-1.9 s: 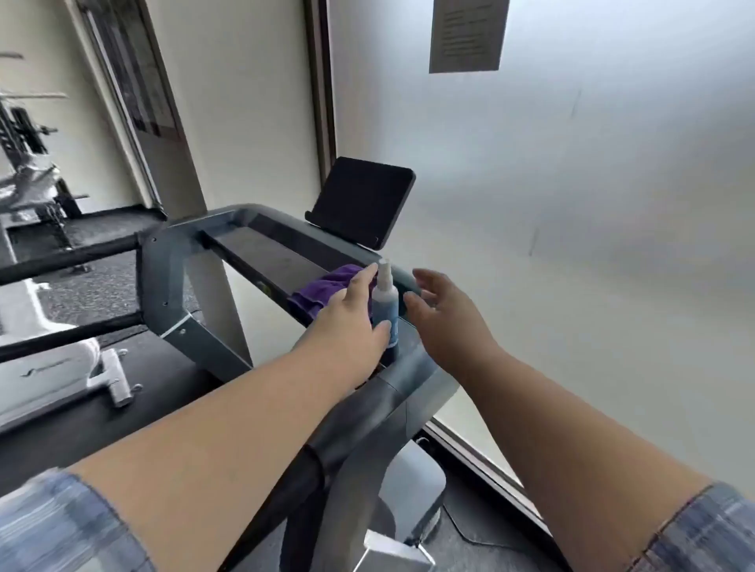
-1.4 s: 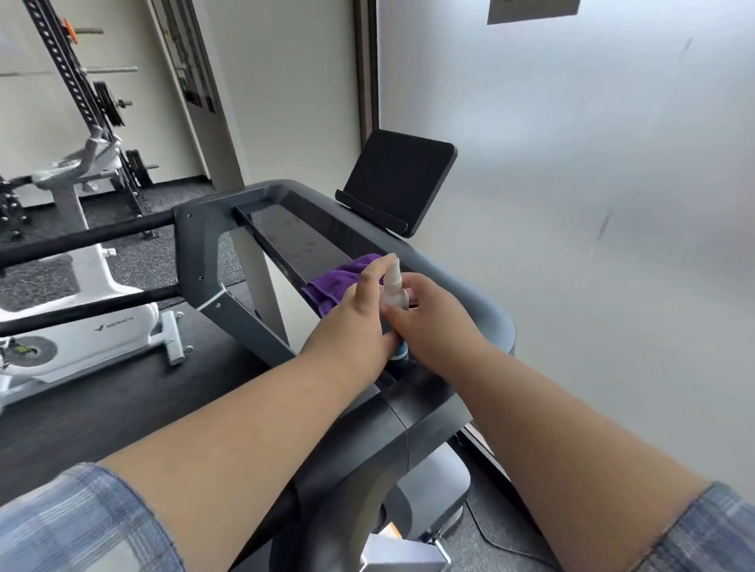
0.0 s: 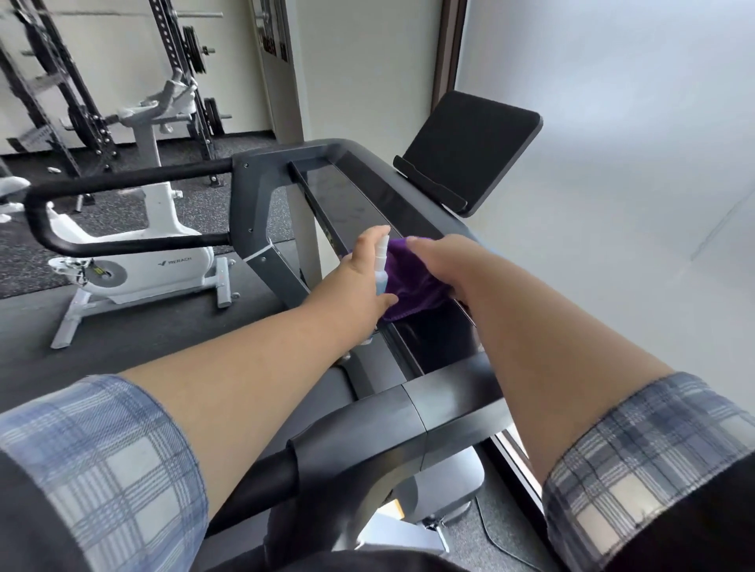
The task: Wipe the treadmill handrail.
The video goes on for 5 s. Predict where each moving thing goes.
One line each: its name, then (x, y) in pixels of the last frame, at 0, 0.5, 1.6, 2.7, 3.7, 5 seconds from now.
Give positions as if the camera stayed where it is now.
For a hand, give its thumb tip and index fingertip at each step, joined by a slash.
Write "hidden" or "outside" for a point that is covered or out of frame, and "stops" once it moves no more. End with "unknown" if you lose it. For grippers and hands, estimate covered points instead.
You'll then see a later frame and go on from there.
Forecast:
small white and blue spray bottle: (379, 281) (347, 285) outside outside outside outside
purple towel: (412, 278) (383, 258) outside (268, 396) (218, 456) outside
left hand: (391, 294)/(383, 227) (364, 292)/(351, 218) outside outside/(38, 508) outside outside
right hand: (408, 239)/(426, 252) (374, 239)/(370, 250) outside (237, 525)/(208, 422) outside/(132, 467) outside

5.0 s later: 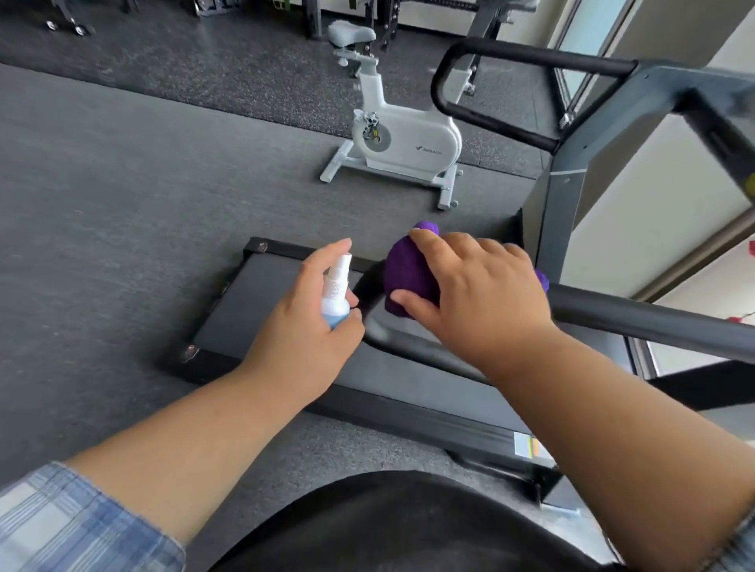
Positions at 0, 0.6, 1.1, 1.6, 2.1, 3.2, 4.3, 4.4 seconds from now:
small white and blue spray bottle: (334, 316) (276, 324) (262, 327) (290, 331) (339, 333) (618, 397) (672, 456) (666, 447)
purple towel: (442, 269) (421, 262) (410, 262) (421, 261) (507, 290) outside (680, 313) (655, 309)
left hand: (355, 314)/(355, 247) (301, 320)/(296, 253) (291, 324)/(276, 257) (316, 328)/(308, 260) (363, 332)/(369, 262) (627, 386)/(686, 335) (673, 438)/(717, 381) (669, 426)/(708, 368)
right hand: (401, 289)/(429, 236) (335, 298)/(355, 282) (359, 284)/(373, 248) (337, 299)/(359, 280) (467, 276)/(498, 249) (715, 319)/(721, 303) (584, 341)/(619, 291) (573, 352)/(589, 275)

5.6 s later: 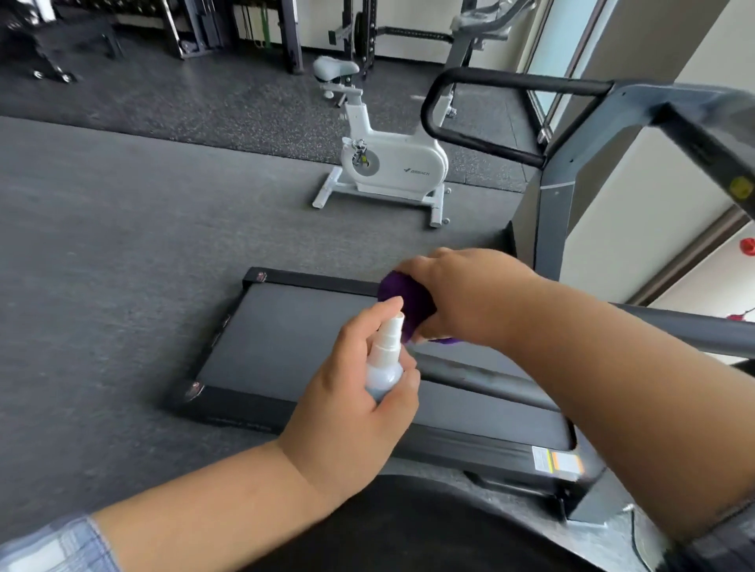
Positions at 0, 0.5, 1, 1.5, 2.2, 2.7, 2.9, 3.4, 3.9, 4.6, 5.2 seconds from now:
small white and blue spray bottle: (381, 382) (329, 391) (311, 379) (304, 374) (322, 383) (323, 378) (334, 373) (460, 386) (689, 444) outside outside
purple towel: (413, 303) (442, 282) (406, 302) (420, 293) (428, 298) (426, 295) (435, 287) (471, 288) (695, 327) (740, 329) (683, 316)
left hand: (413, 377)/(409, 310) (362, 382)/(355, 308) (350, 375)/(338, 305) (343, 369)/(327, 304) (358, 378)/(349, 316) (357, 375)/(351, 310) (365, 372)/(359, 307) (482, 387)/(499, 324) (700, 451)/(737, 385) outside (750, 472)/outside
right hand: (410, 339)/(400, 277) (371, 329)/(373, 315) (400, 332)/(396, 311) (375, 338)/(377, 328) (365, 335)/(374, 317) (358, 331)/(367, 318) (357, 319)/(361, 299) (441, 311)/(451, 253) (663, 351)/(669, 283) (702, 368)/(713, 297) (619, 354)/(647, 291)

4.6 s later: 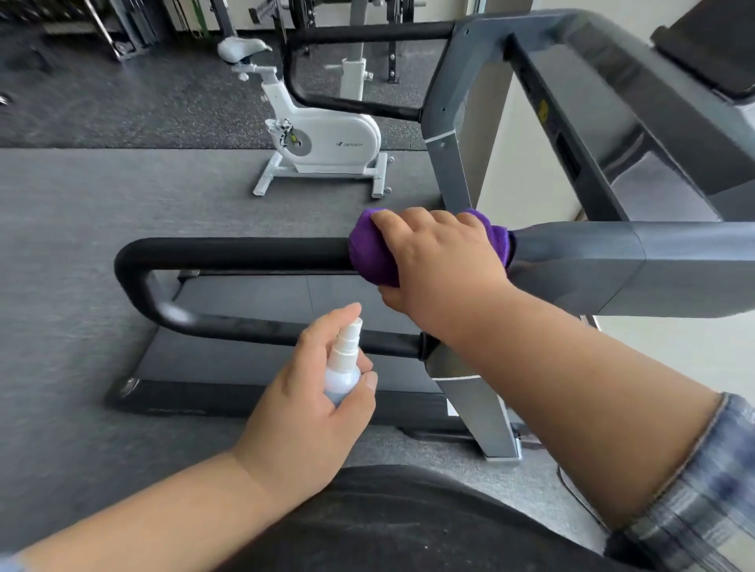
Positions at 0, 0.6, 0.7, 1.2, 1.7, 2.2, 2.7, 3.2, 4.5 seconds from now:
small white and blue spray bottle: (340, 384) (310, 376) (303, 372) (182, 369) (112, 360) (11, 350) outside outside outside
purple towel: (413, 245) (368, 242) (365, 240) (291, 246) (207, 248) (165, 244) (137, 247) (155, 259) (146, 258)
left hand: (373, 384)/(365, 319) (342, 369)/(330, 305) (336, 365)/(320, 300) (219, 359)/(191, 299) (155, 353)/(117, 288) (59, 339)/(16, 281) (21, 328)/outside (4, 313)/outside (31, 324)/outside
right hand: (383, 287)/(388, 219) (311, 286)/(335, 223) (310, 289)/(331, 220) (246, 287)/(261, 221) (189, 290)/(205, 225) (120, 278)/(115, 260) (64, 290)/(133, 249) (117, 313)/(113, 303) (90, 251)/(182, 241)

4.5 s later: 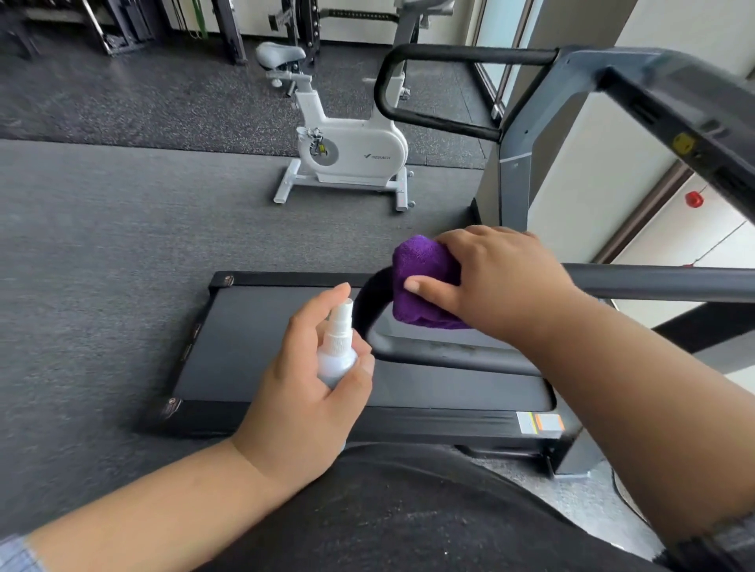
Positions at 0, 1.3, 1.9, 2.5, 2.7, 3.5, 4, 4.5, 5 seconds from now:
small white and blue spray bottle: (335, 367) (703, 426) outside (697, 446) (631, 437) (388, 420) (357, 417) (402, 385) (567, 355)
purple towel: (434, 281) (729, 280) (723, 283) (674, 277) (625, 274) (454, 270) (489, 273) (462, 266) (648, 274)
left hand: (365, 357)/(358, 292) (690, 420)/outside outside (704, 433)/(713, 368) (641, 425)/(651, 360) (415, 411)/(415, 347) (391, 416)/(394, 351) (433, 386)/(451, 326) (579, 358)/(627, 293)
right hand: (407, 274)/(444, 263) (685, 281)/(686, 263) (695, 285)/(698, 265) (607, 281)/(622, 265) (553, 280)/(573, 262) (372, 305)/(399, 246) (431, 278)/(468, 247) (413, 289)/(442, 244) (595, 284)/(618, 251)

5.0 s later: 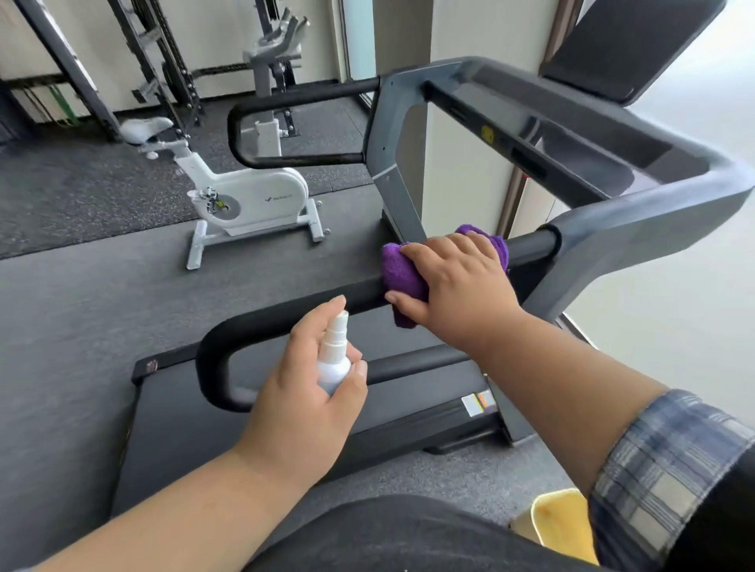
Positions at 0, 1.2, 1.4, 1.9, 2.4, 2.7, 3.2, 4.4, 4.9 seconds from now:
small white and blue spray bottle: (332, 375) (473, 383) (491, 369) (522, 274) (509, 264) (482, 273) (373, 307) (209, 444) (264, 394)
purple towel: (431, 269) (468, 294) (493, 332) (565, 357) (585, 362) (567, 362) (506, 375) (422, 397) (455, 365)
left hand: (360, 368)/(352, 311) (478, 368)/(476, 312) (495, 352)/(493, 294) (531, 262)/(542, 207) (516, 256)/(525, 215) (483, 267)/(495, 221) (372, 299)/(370, 250) (210, 401)/(192, 369) (260, 347)/(226, 306)
right hand: (388, 292)/(410, 255) (454, 337)/(433, 294) (491, 315)/(468, 296) (602, 306)/(572, 321) (617, 312)/(586, 321) (601, 313)/(556, 324) (534, 314)/(489, 340) (429, 351)/(423, 354) (484, 314)/(443, 332)

